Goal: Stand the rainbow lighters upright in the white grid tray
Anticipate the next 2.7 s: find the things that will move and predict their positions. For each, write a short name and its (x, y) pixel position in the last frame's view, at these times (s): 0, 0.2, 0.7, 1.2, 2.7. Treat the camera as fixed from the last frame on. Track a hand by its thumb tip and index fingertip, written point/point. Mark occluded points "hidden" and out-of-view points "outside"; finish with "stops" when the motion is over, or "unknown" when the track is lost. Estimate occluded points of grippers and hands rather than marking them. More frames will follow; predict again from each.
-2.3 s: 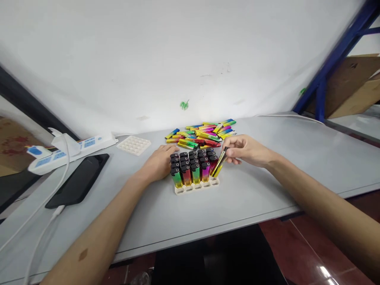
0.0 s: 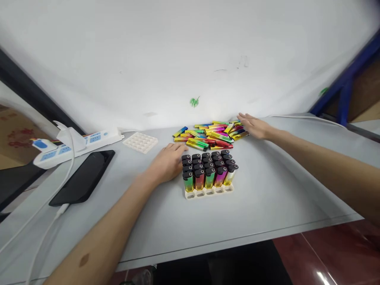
blue and yellow lighter: (238, 124) (238, 127) (261, 133) (256, 137) hidden
right hand: (241, 120)/(237, 117) (242, 123)/(239, 119) (265, 129)/(264, 133) (252, 143)/(248, 131) (249, 133)/(252, 143)

